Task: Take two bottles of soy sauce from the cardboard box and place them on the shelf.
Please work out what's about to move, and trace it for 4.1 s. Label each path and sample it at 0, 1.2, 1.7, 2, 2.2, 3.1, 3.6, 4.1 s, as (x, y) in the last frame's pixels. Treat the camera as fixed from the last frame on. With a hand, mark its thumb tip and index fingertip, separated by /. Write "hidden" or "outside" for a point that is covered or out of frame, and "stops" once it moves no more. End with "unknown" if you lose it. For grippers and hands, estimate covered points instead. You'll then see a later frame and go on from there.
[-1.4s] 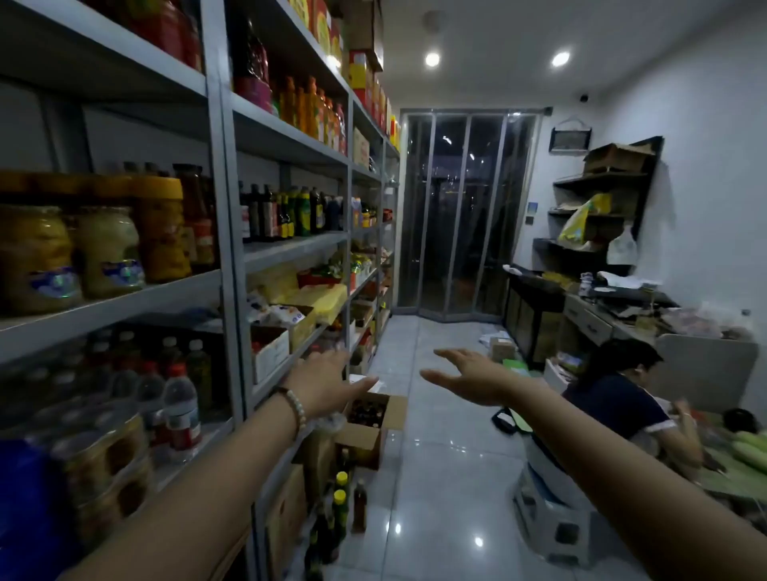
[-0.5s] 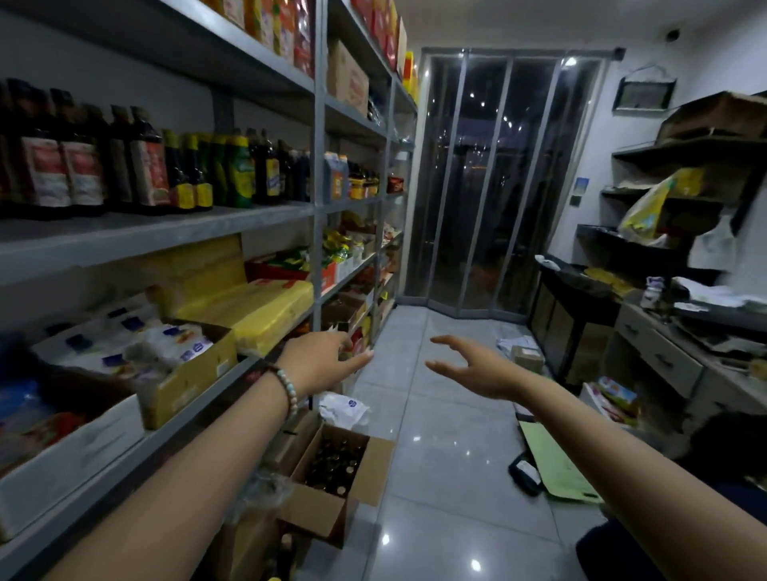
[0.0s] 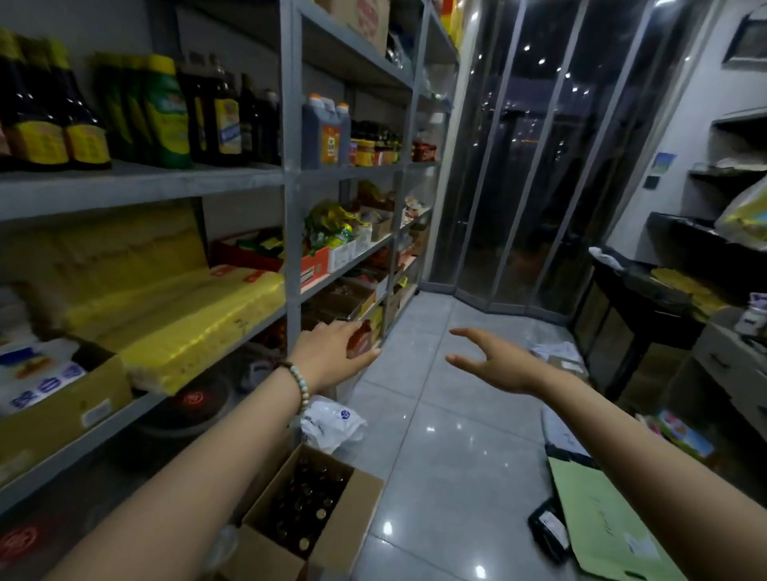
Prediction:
yellow-label soy sauce bottle: hidden (298, 467) (298, 467) (298, 467) (298, 467) (297, 470) (307, 389) (332, 264)
white-and-red-label soy sauce bottle: hidden (307, 457) (307, 457) (307, 457) (307, 457) (309, 451) (318, 374) (343, 248)
left hand: (382, 348)/(364, 318) (315, 363)/(290, 370) (302, 439)/(281, 448) (298, 464)/(281, 476) (296, 470)/(280, 481) (293, 466)/(289, 468) (294, 383)/(288, 390) (293, 233)/(286, 248)
right hand: (444, 357)/(448, 328) (334, 350)/(319, 344) (318, 426)/(307, 418) (305, 458)/(299, 453) (303, 466)/(299, 459) (298, 454)/(298, 452) (308, 373)/(311, 372) (315, 221)/(305, 237)

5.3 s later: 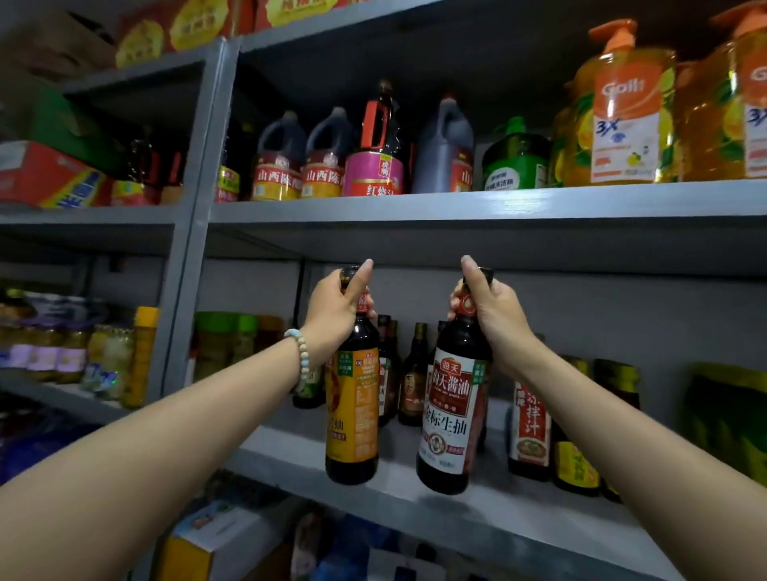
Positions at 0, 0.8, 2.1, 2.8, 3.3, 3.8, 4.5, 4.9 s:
yellow-label soy sauce bottle: (352, 389) (332, 397) (319, 385) (322, 377) (329, 375) stops
white-and-red-label soy sauce bottle: (455, 395) (385, 406) (366, 394) (366, 384) (366, 382) stops
left hand: (370, 260)/(367, 295) (353, 305)/(349, 313) (333, 389)/(329, 365) (328, 382)/(322, 367) (331, 382)/(329, 368) stops
right hand: (460, 259)/(457, 289) (394, 310)/(391, 329) (347, 410)/(378, 386) (351, 406)/(374, 386) (350, 409)/(375, 389) (353, 408)/(375, 391) (355, 410)/(375, 393) (359, 410)/(378, 394)

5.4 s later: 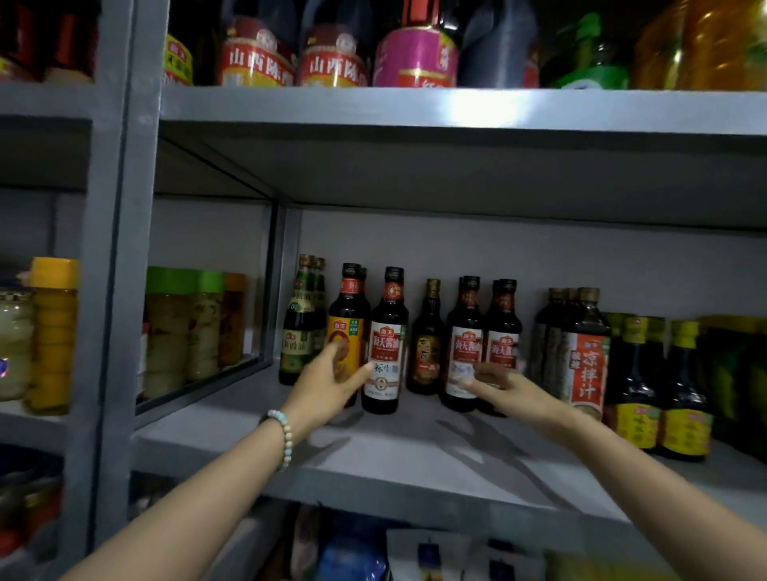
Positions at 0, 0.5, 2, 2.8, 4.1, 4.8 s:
left hand: (376, 362)/(355, 333) outside/(730, 524) outside outside outside unknown
right hand: (457, 380)/(469, 366) outside unknown

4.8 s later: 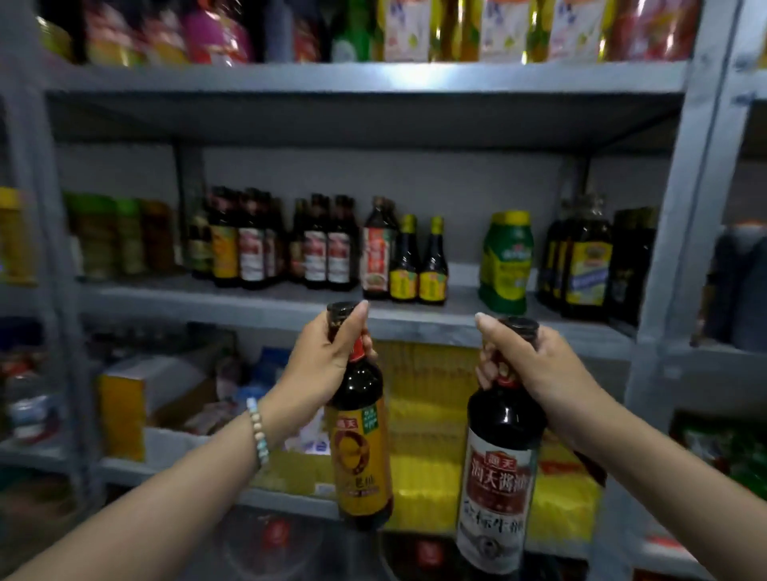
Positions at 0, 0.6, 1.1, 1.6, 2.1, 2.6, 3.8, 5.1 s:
yellow-label soy sauce bottle: (358, 429) (99, 258) (136, 224) (176, 244) (186, 250) (192, 254) (213, 254) (220, 253)
white-and-red-label soy sauce bottle: (500, 461) (228, 276) (223, 228) (223, 246) (226, 255) (224, 255) (239, 254) (249, 254)
left hand: (368, 307)/(367, 329) (116, 128)/(125, 162) (134, 125)/(144, 152) (182, 166)/(188, 189) (194, 178)/(202, 197) (197, 181)/(211, 198) (206, 258)/(206, 241) (211, 256)/(212, 242)
right hand: (476, 321)/(492, 364) (217, 149)/(226, 180) (208, 133)/(214, 156) (210, 171)/(218, 189) (215, 184)/(222, 199) (207, 183)/(219, 203) (218, 256)/(251, 251) (233, 257)/(256, 253)

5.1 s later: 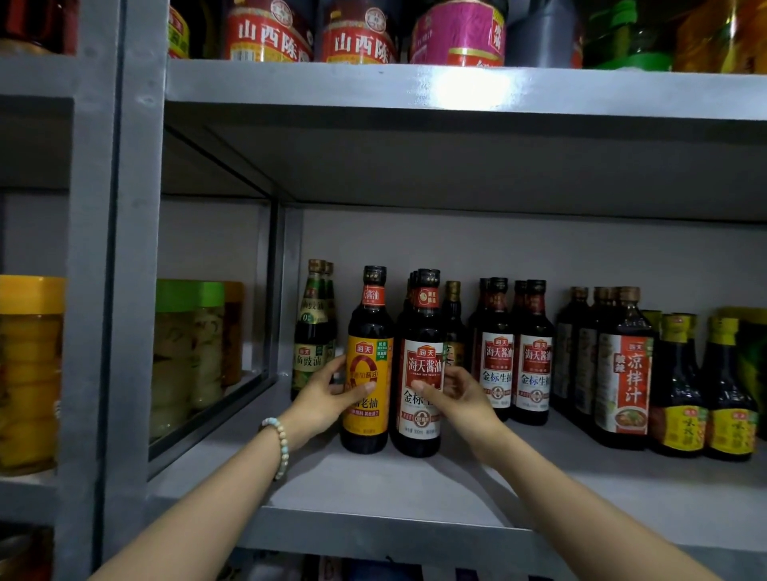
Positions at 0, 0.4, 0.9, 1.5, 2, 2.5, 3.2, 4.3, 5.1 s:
left hand: (374, 383)/(355, 351) (375, 385)/(354, 355) (402, 408)/(369, 375) outside unknown
right hand: (413, 385)/(429, 369) (412, 386)/(428, 369) (496, 394)/(505, 375) outside unknown

